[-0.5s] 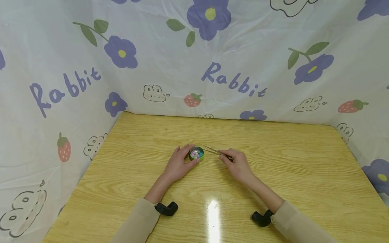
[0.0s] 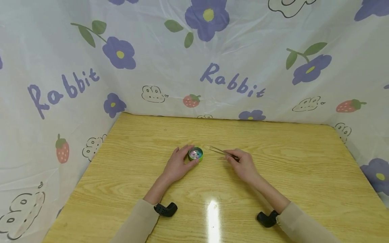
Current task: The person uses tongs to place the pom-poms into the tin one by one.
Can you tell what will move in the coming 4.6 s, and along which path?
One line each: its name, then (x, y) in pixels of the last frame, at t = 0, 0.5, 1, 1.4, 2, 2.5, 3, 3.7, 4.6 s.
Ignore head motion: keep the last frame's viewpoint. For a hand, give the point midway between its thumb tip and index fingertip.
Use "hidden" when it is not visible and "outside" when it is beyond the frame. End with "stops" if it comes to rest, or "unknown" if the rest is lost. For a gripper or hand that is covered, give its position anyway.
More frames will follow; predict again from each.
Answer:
metal tweezers: (225, 153) (234, 154) (245, 157) (249, 158) (254, 159) (255, 160) stops
right hand: (219, 154) (228, 154) (239, 157) (243, 159) (249, 159) (250, 162) stops

